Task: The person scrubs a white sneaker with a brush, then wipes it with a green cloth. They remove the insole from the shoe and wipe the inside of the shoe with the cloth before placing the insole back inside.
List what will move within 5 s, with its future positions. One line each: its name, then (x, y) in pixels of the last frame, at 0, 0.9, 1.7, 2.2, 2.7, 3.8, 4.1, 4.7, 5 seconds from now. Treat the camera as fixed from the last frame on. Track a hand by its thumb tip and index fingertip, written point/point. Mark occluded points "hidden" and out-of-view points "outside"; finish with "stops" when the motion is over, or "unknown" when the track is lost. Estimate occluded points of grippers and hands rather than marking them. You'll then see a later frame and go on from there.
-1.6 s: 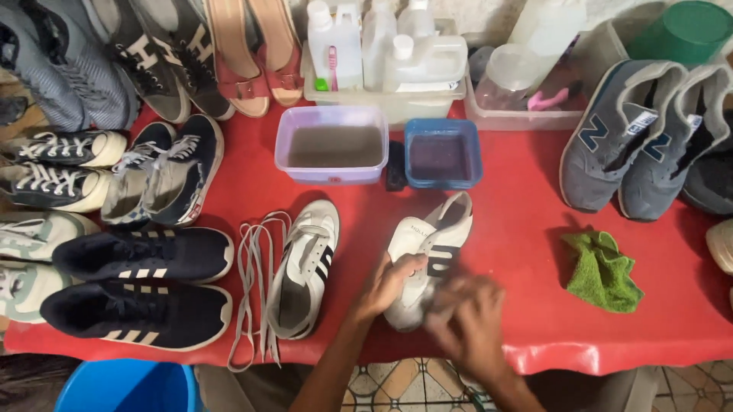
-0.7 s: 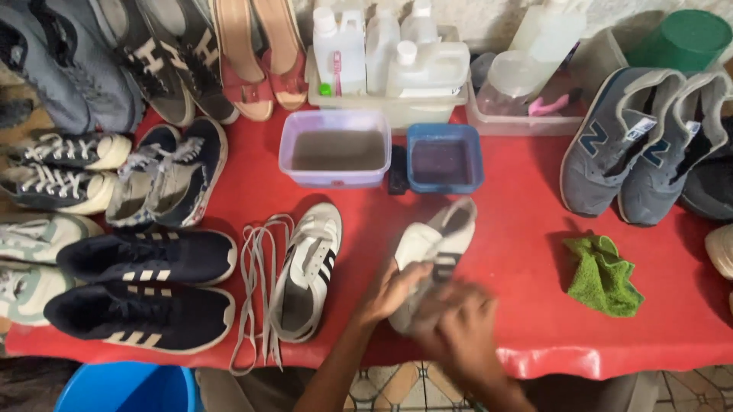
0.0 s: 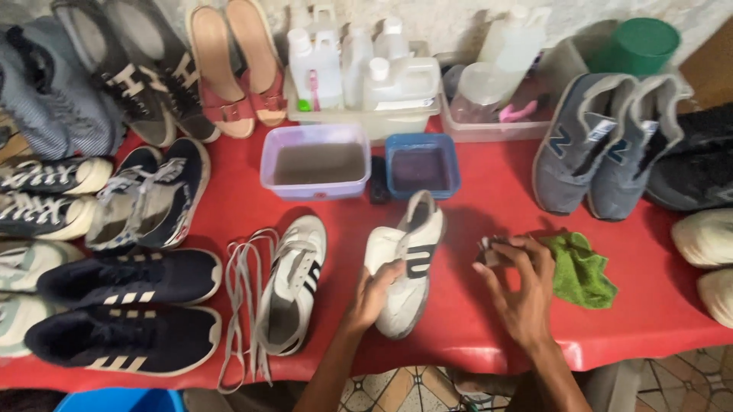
white sneaker with black stripes: (408, 263) (404, 261) (406, 256) (411, 261) (409, 262) (410, 270) (411, 279) (406, 288) (403, 275)
green cloth: (578, 270) (559, 279) (403, 323) (394, 343) (472, 319) (393, 400) (480, 337) (446, 326) (492, 286)
left hand: (400, 267)/(409, 267) (396, 267)/(402, 260) (400, 293)/(403, 268) (397, 269)/(406, 263) (404, 267)/(401, 259) (405, 264)/(399, 241) (403, 272)/(390, 243) (394, 279)/(401, 283) (395, 270)/(390, 247)
right hand: (479, 268)/(497, 246) (574, 281)/(575, 261) (406, 353)/(388, 314) (415, 361)/(389, 328) (488, 320)/(475, 307) (402, 402)/(398, 364) (489, 359)/(493, 330) (466, 354)/(449, 333) (510, 296)/(514, 273)

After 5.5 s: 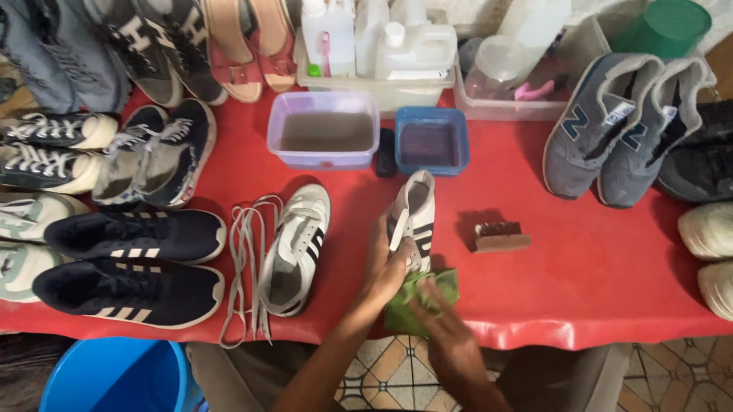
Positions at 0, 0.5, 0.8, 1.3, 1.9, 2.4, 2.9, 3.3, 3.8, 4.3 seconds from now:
white sneaker with black stripes: (415, 238) (412, 244) (412, 244) (416, 238) (416, 238) (425, 238) (420, 289) (430, 269) (417, 254) (417, 259)
white sneaker with black stripes: (294, 250) (294, 250) (294, 250) (294, 250) (294, 250) (294, 250) (294, 250) (299, 248) (353, 253) (353, 256)
green cloth: (417, 302) (412, 391) (445, 377) (486, 376) (508, 371) (461, 317) (532, 273) (473, 309) (416, 316) (413, 324)
left hand: (407, 242)/(396, 208) (409, 238)/(403, 211) (401, 267)/(395, 234) (410, 263)/(393, 237) (348, 250)/(347, 245) (432, 264)/(392, 221) (384, 283)/(410, 270) (299, 270)/(274, 214) (322, 275)/(322, 237) (322, 282)/(322, 243)
right hand: (445, 329)/(418, 299) (438, 395)/(413, 373) (461, 379)/(450, 360) (519, 363)/(497, 342) (551, 360)/(531, 366) (448, 320)/(453, 289) (450, 280)/(410, 244) (470, 280)/(452, 258) (430, 283)/(436, 274) (434, 294)/(437, 276)

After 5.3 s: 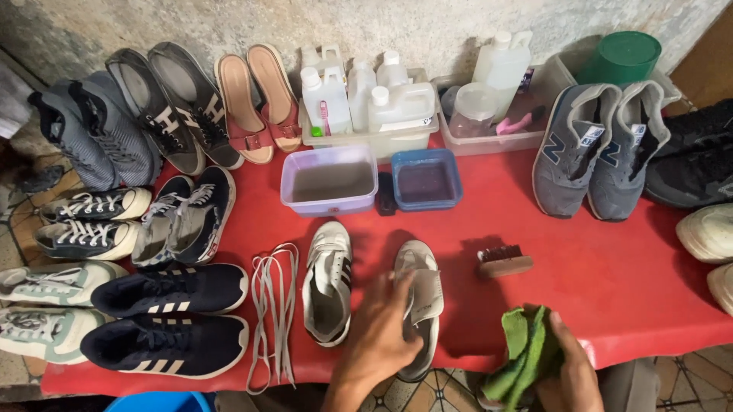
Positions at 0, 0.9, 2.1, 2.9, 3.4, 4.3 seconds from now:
white sneaker with black stripes: (419, 307) (440, 293) (443, 272) (447, 281) stops
green cloth: (521, 355) (566, 365) (471, 351) outside (509, 311) (548, 348)
left hand: (414, 330)/(413, 268) (434, 270)/(436, 277) (466, 296)/(453, 272) (466, 301)/(452, 272) (457, 291)/(450, 261) (453, 297)/(430, 254)
right hand: (554, 312)/(525, 309) (575, 393)/(588, 360) (476, 367)/(476, 335) outside (515, 321)/(507, 298) (568, 332)/(561, 321)

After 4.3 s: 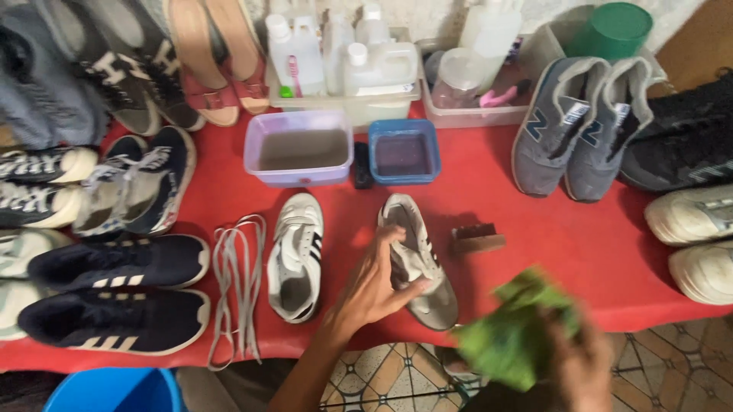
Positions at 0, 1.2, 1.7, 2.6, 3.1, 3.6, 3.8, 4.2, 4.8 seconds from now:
white sneaker with black stripes: (416, 262) (416, 259) (416, 263) (394, 288) (397, 288) (403, 264) (412, 269) (417, 270) (417, 273)
green cloth: (515, 330) (543, 263) stops
left hand: (425, 279)/(403, 234) (430, 281)/(406, 269) (425, 274)/(403, 276) (410, 276)/(399, 271) (413, 276)/(399, 276) (388, 278)/(379, 270) (377, 294)/(394, 254) (397, 280)/(395, 278) (384, 293)/(392, 292)
right hand: (536, 315)/(530, 304) (437, 328)/(458, 291) (439, 328)/(458, 292) (465, 332)/(424, 311) (438, 337)/(452, 311) (412, 345)/(417, 335) (400, 353)/(403, 348) (403, 357)/(399, 356) (461, 309)/(455, 307)

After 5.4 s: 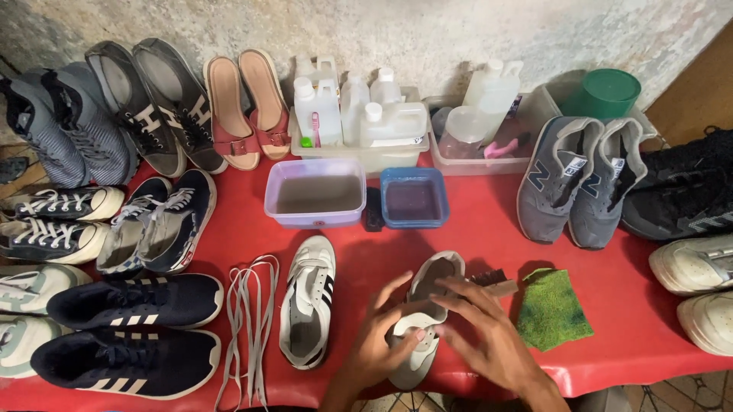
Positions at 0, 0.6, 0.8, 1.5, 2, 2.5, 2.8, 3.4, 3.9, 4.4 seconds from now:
white sneaker with black stripes: (424, 320) (423, 323) (422, 323) (425, 324) (427, 321) (427, 319) (428, 318) (417, 316) (411, 298) (413, 303)
left hand: (416, 328)/(425, 307) (412, 329)/(411, 309) (419, 324)/(413, 311) (406, 327)/(422, 301) (406, 327)/(408, 297) (415, 331)/(420, 322) (440, 351)/(413, 319) (402, 328)/(391, 298) (413, 345)/(382, 281) (408, 356)/(373, 294)
right hand: (443, 333)/(435, 294) (439, 306)/(469, 329) (444, 310)/(462, 333) (424, 316)/(436, 315) (422, 306)/(435, 295) (436, 315)/(428, 276) (418, 307)/(421, 295) (444, 308)/(449, 271) (454, 284)/(459, 253) (480, 294)/(483, 265)

